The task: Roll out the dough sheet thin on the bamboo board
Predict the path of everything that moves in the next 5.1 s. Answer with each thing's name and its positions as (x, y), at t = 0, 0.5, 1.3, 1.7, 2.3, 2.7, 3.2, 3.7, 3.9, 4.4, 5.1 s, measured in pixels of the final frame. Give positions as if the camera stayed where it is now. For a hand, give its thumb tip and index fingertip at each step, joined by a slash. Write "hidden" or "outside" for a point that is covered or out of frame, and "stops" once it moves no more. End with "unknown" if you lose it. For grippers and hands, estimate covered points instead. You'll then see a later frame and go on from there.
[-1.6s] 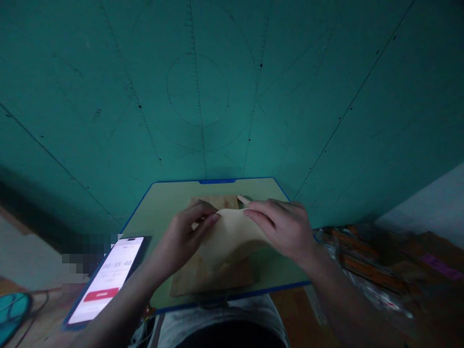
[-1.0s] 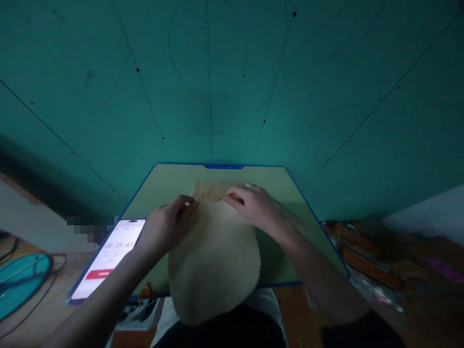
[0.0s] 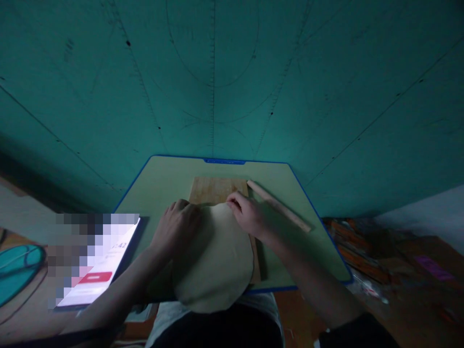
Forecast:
pale round dough sheet: (214, 256) (217, 249) (220, 242) stops
wooden rolling pin: (279, 206) (279, 206) (283, 198) (228, 233) (230, 207) (230, 213) (224, 198) (227, 217) (228, 209) (222, 199) (208, 216)
left hand: (196, 214)/(197, 217) (194, 205)/(198, 202) (211, 233)/(217, 210) (201, 242)/(215, 226) (222, 196)/(216, 182) (219, 209)/(215, 193) (216, 178)/(213, 177) (231, 232)/(226, 208) (232, 212)/(221, 193) (218, 184)/(210, 180) (202, 221)/(193, 199)
right hand: (230, 203)/(227, 206) (241, 198)/(236, 200) (290, 209)/(288, 207) (243, 241)/(238, 230) (242, 181)/(244, 181) (246, 198)/(245, 194) (234, 178)/(235, 173) (243, 220)/(241, 201) (239, 204)/(239, 190) (231, 182)/(232, 173) (214, 222)/(219, 198)

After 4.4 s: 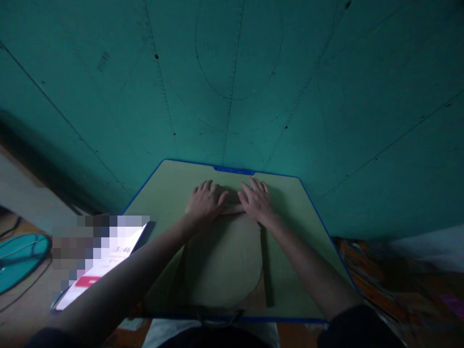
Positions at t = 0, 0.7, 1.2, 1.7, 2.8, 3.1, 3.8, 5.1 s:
wooden rolling pin: (229, 210) (214, 227) (214, 203) (214, 211) (236, 227) (237, 209) (236, 207) (245, 213)
left hand: (226, 193)/(218, 189) (207, 231)/(200, 207) (206, 182)/(201, 185) (214, 208)/(207, 189) (240, 227)/(233, 202) (234, 187)/(228, 187) (233, 182)/(228, 186) (243, 196)/(237, 195)
right hand: (239, 192)/(240, 183) (219, 234)/(226, 208) (221, 185)/(225, 178) (221, 200)/(226, 187) (247, 214)/(251, 200) (252, 183)/(250, 182) (246, 192)/(251, 185) (257, 208)/(259, 207)

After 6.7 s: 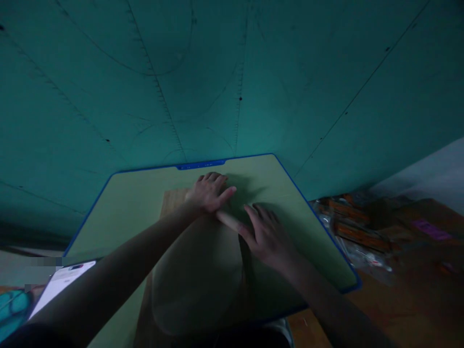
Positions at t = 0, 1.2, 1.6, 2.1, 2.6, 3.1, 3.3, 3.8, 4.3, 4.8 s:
wooden rolling pin: (231, 221) (203, 214) (211, 237) (197, 216) (208, 230) (196, 222) (200, 210) (197, 224) (201, 202) (197, 223)
left hand: (233, 189)/(227, 181) (191, 217)/(189, 200) (232, 278)/(235, 240) (192, 233)/(192, 207) (212, 260)/(220, 230) (197, 230)/(185, 203) (192, 205)/(182, 186) (199, 242)/(189, 211) (194, 189)/(189, 180) (195, 235)/(188, 210)
right hand: (240, 224)/(244, 206) (204, 171)/(203, 174) (230, 199)/(226, 193) (193, 171)/(195, 175) (231, 195)/(225, 194) (207, 201)/(207, 199) (206, 181)/(207, 184) (205, 215)/(208, 204) (206, 173)/(206, 175) (203, 220)/(205, 205)

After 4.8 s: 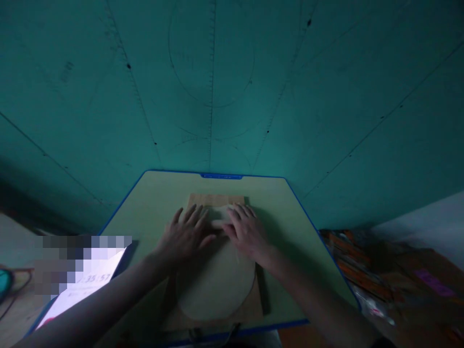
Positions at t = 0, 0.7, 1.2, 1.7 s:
wooden rolling pin: (217, 224) (219, 202) (215, 231) (214, 260)
left hand: (215, 234)/(209, 212) (215, 188)/(207, 185) (203, 253)/(207, 229) (224, 290)/(217, 249)
right hand: (224, 222)/(225, 210) (226, 179)/(226, 183) (230, 238)/(223, 224) (226, 263)/(220, 244)

